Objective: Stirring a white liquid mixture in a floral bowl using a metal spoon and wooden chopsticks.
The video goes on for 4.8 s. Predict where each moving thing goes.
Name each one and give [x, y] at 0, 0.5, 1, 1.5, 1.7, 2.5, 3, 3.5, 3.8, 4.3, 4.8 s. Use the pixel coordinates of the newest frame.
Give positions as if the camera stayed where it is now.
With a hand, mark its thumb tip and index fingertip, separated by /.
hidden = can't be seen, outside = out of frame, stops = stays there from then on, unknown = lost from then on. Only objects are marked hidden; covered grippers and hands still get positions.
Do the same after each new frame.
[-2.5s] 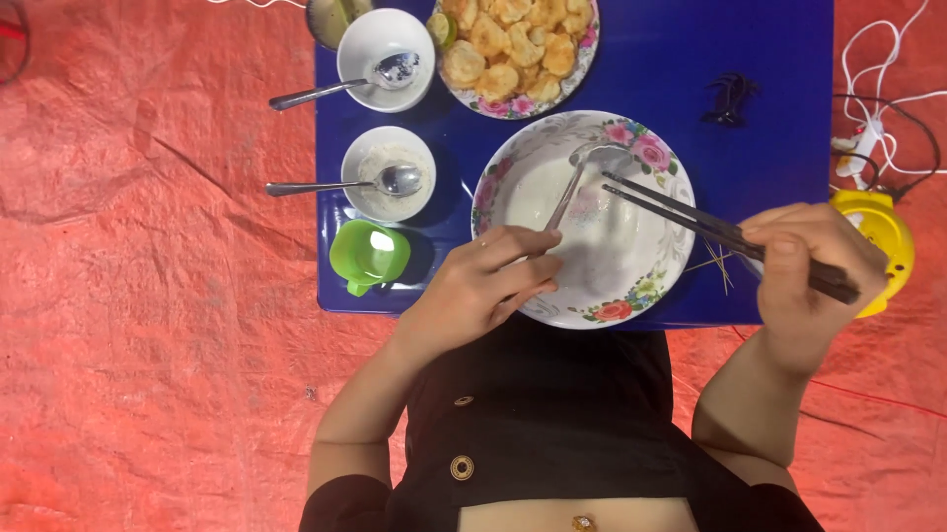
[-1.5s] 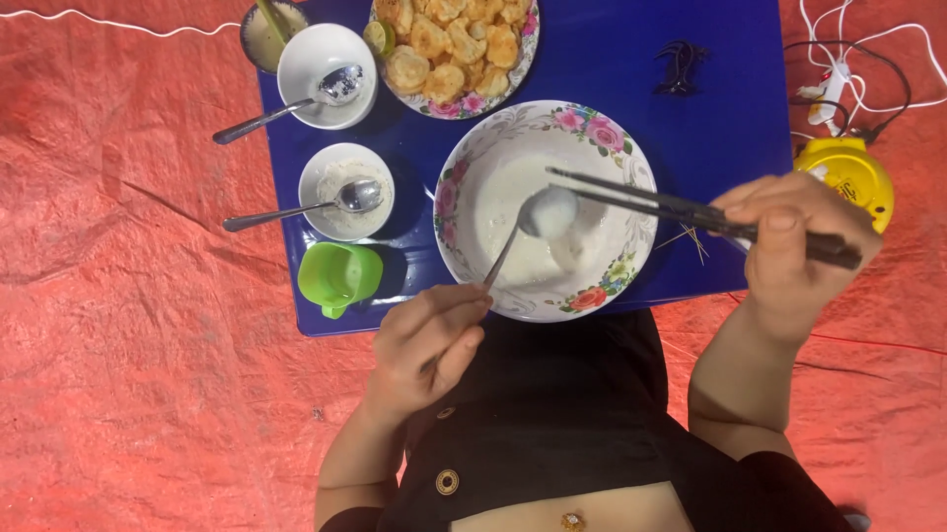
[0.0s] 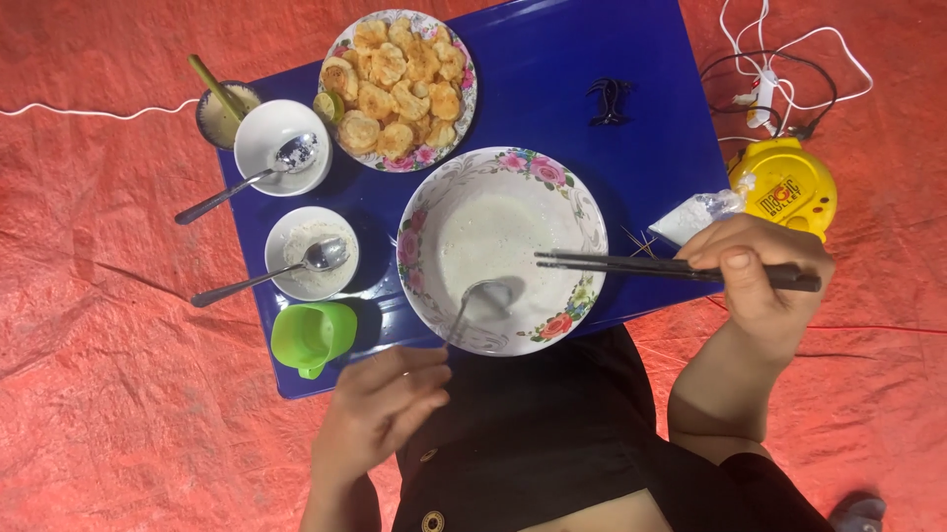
metal soup spoon: [448, 340] [488, 259] [437, 333] [462, 311] [453, 314] [442, 272] [441, 326] [455, 256] [428, 274] [444, 321] [461, 269]
pair of dark wooden chopsticks: [678, 269] [679, 246] [626, 253] [636, 247] [636, 251] [610, 242] [653, 287] [615, 232] [623, 249] [636, 301] [603, 295]
left hand: [443, 396]/[446, 379] [487, 308]/[495, 297] [440, 358]/[441, 358] [435, 351]/[453, 342] [442, 370]/[451, 345] [446, 314]/[448, 297] [411, 363]/[431, 358] [460, 315]/[462, 301] [442, 322]/[437, 306] [431, 346]/[442, 344] [456, 289]/[463, 296]
right hand: [729, 245]/[698, 259] [746, 229]/[718, 243] [644, 231]/[635, 246] [672, 220]/[653, 234] [668, 224]/[649, 238] [636, 219]/[627, 235] [693, 264]/[668, 274] [637, 216]/[627, 226] [641, 231]/[631, 242] [659, 283]/[648, 296] [628, 268]/[616, 292]

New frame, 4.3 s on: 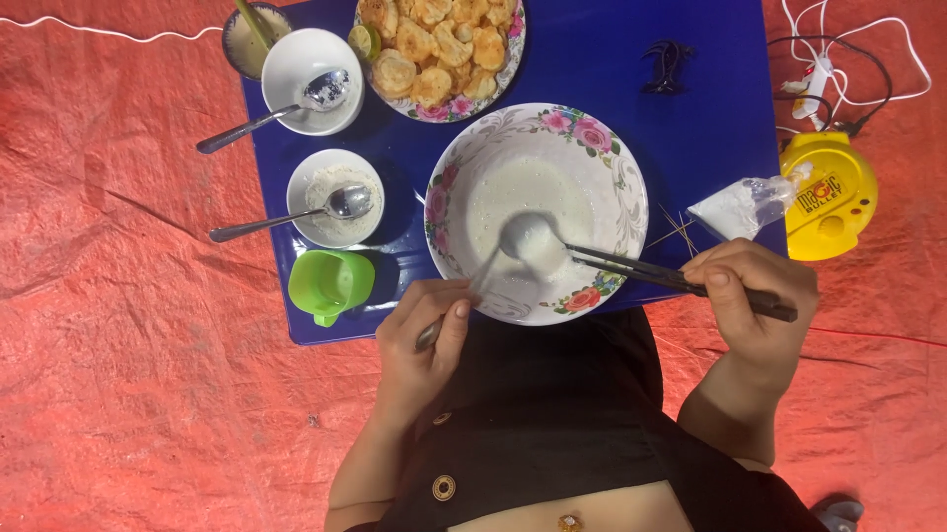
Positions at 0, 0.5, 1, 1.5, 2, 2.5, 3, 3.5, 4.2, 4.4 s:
metal soup spoon: [478, 279] [501, 227] [487, 232] [478, 233] [457, 211] [499, 205] [489, 223] [455, 203] [462, 204] [507, 199]
pair of dark wooden chopsticks: [681, 281] [646, 271] [642, 258] [666, 253] [668, 242] [628, 249] [654, 246] [668, 235] [686, 231] [636, 245]
left hand: [462, 303]/[472, 302] [494, 247]/[500, 255] [474, 242]/[478, 260] [461, 240]/[464, 250] [441, 218]/[448, 233] [491, 222]/[491, 235] [472, 221]/[473, 247] [425, 214]/[442, 225] [422, 212]/[441, 222] [486, 220]/[496, 235]
right hand: [711, 263]/[694, 276] [679, 245]/[659, 269] [673, 227]/[654, 252] [705, 228]/[681, 243] [710, 210]/[687, 231] [655, 221]/[641, 244] [694, 215]/[668, 241] [712, 209]/[687, 223] [733, 205]/[706, 221] [670, 221]/[651, 243]

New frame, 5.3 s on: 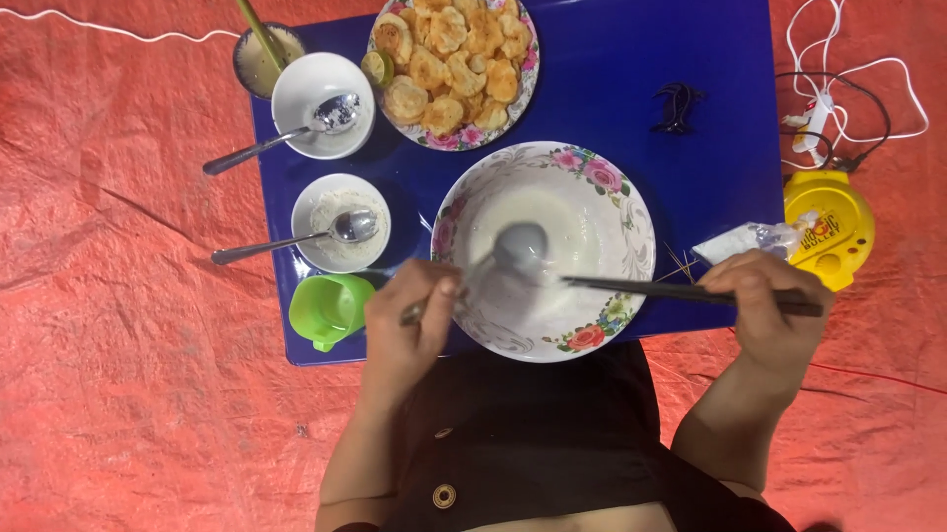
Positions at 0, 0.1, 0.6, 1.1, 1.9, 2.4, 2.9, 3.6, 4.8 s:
metal soup spoon: [476, 272] [489, 252] [476, 274] [464, 270] [494, 282] [540, 265] [492, 253] [490, 323] [520, 304]
pair of dark wooden chopsticks: [691, 294] [657, 291] [695, 257] [687, 261] [734, 289] [762, 289] [687, 263] [694, 278] [764, 307]
left hand: [455, 282]/[464, 292] [479, 281]/[483, 283] [478, 318]/[478, 301] [477, 318]/[470, 310] [495, 358]/[492, 338] [528, 312]/[536, 297] [484, 321]/[488, 306] [481, 339]/[480, 340] [508, 338]/[515, 328]
right hand: [734, 269]/[707, 285] [702, 272]/[679, 285] [746, 245]/[721, 254] [721, 249]/[704, 259] [819, 296]/[802, 293] [872, 307]/[845, 308] [736, 256]/[711, 266] [741, 266]/[713, 272] [873, 309]/[823, 310]

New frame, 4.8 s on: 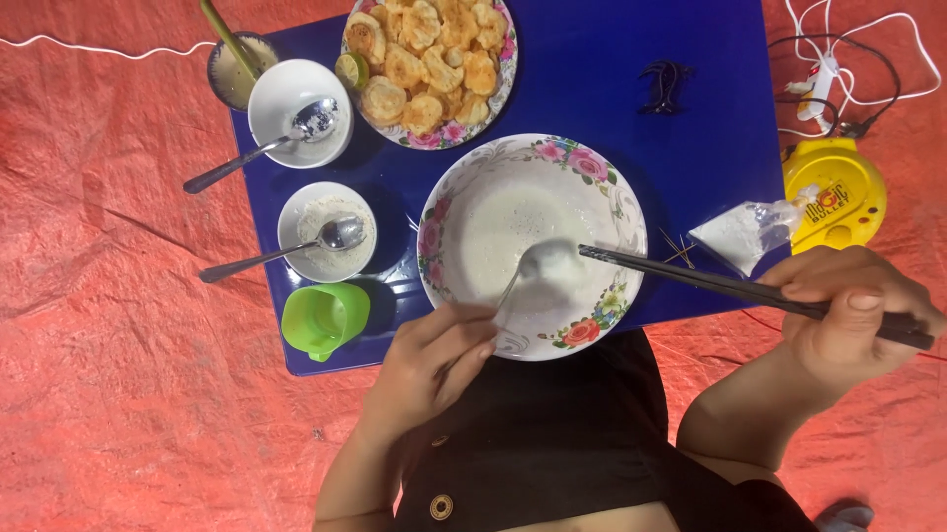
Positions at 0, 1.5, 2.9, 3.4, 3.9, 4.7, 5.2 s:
metal soup spoon: [499, 307] [515, 318] [527, 303] [480, 295] [499, 253] [493, 324] [482, 255]
pair of dark wooden chopsticks: [755, 293] [706, 273] [746, 274] [699, 263] [681, 256] [692, 304] [712, 280]
left hand: [488, 344]/[495, 332] [495, 352]/[503, 344] [502, 331]/[513, 321] [449, 383]/[457, 358] [502, 321]/[505, 303] [478, 365]/[486, 350] [491, 302]/[488, 289]
right hand: [867, 291]/[817, 292] [760, 265]/[728, 270] [856, 282]/[815, 286] [787, 248]/[731, 264] [731, 255]/[705, 259] [725, 293]/[704, 298] [782, 288]/[752, 286]

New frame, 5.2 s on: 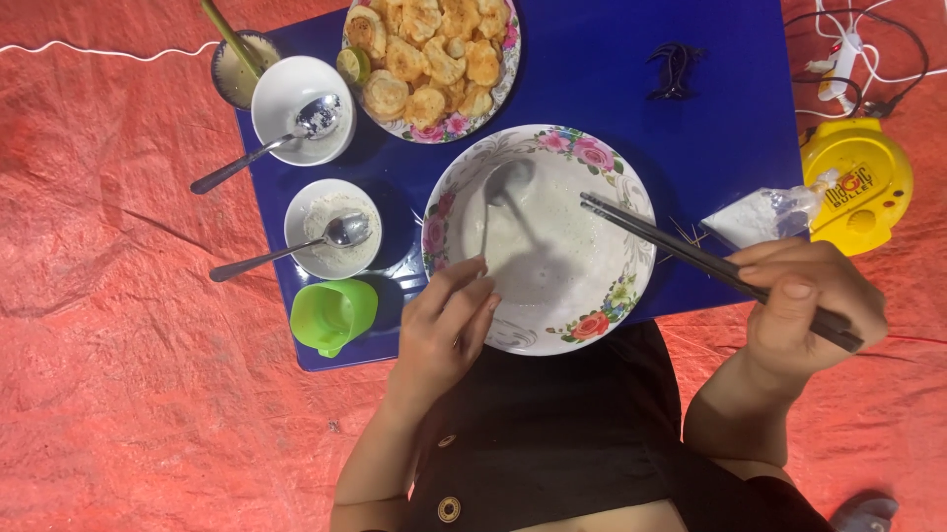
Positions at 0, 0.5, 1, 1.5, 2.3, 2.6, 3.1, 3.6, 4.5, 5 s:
metal soup spoon: [482, 248] [484, 333] [522, 250] [458, 318] [481, 247] [530, 292] [522, 305] [454, 280] [469, 275] [527, 286]
pair of dark wooden chopsticks: [721, 270] [710, 271] [708, 263] [687, 281] [723, 279] [734, 280] [701, 279] [691, 278] [709, 289] [740, 290]
left hand: [492, 296]/[489, 283] [475, 383]/[480, 370] [510, 315]/[523, 305] [451, 347]/[459, 342] [486, 297]/[489, 280] [510, 333]/[519, 319] [522, 367]/[523, 352] [475, 331]/[467, 323] [478, 332]/[476, 317] [508, 324]/[518, 309]
right hand: [794, 278]/[764, 275] [791, 280]/[756, 279] [777, 279]/[749, 274] [734, 280]/[709, 281] [798, 289]/[760, 286] [828, 298]/[784, 294] [756, 281]/[727, 282] [740, 276]/[716, 279] [763, 280]/[731, 284] [848, 310]/[802, 306]

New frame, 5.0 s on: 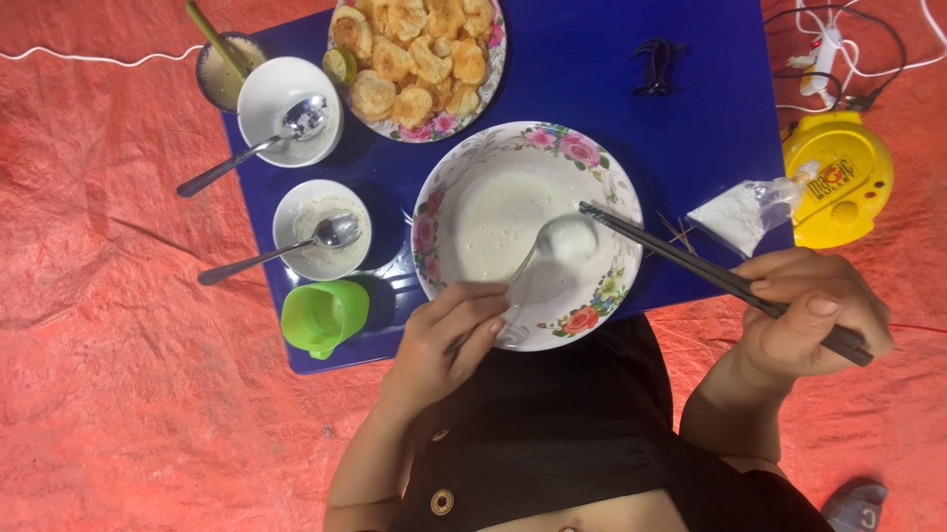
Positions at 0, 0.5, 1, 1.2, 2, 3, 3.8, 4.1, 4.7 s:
metal soup spoon: [516, 282] [526, 311] [467, 245] [446, 273] [463, 262] [472, 308] [480, 274] [496, 237] [441, 321]
pair of dark wooden chopsticks: [724, 281] [706, 271] [691, 265] [676, 261] [669, 266] [709, 266] [680, 269] [654, 248] [678, 270]
left hand: [498, 321]/[507, 305] [524, 382]/[516, 369] [483, 301]/[474, 293] [460, 328]/[452, 317] [463, 353]/[464, 333] [463, 365]/[469, 343] [483, 333]/[481, 315] [499, 307]/[501, 295] [440, 356]/[440, 348]
right hand: [827, 296]/[784, 295] [783, 280]/[738, 278] [763, 278]/[730, 275] [731, 265]/[704, 266] [705, 265]/[691, 269] [790, 269]/[755, 274] [742, 268]/[714, 271] [694, 246]/[680, 250] [713, 266]/[697, 268]

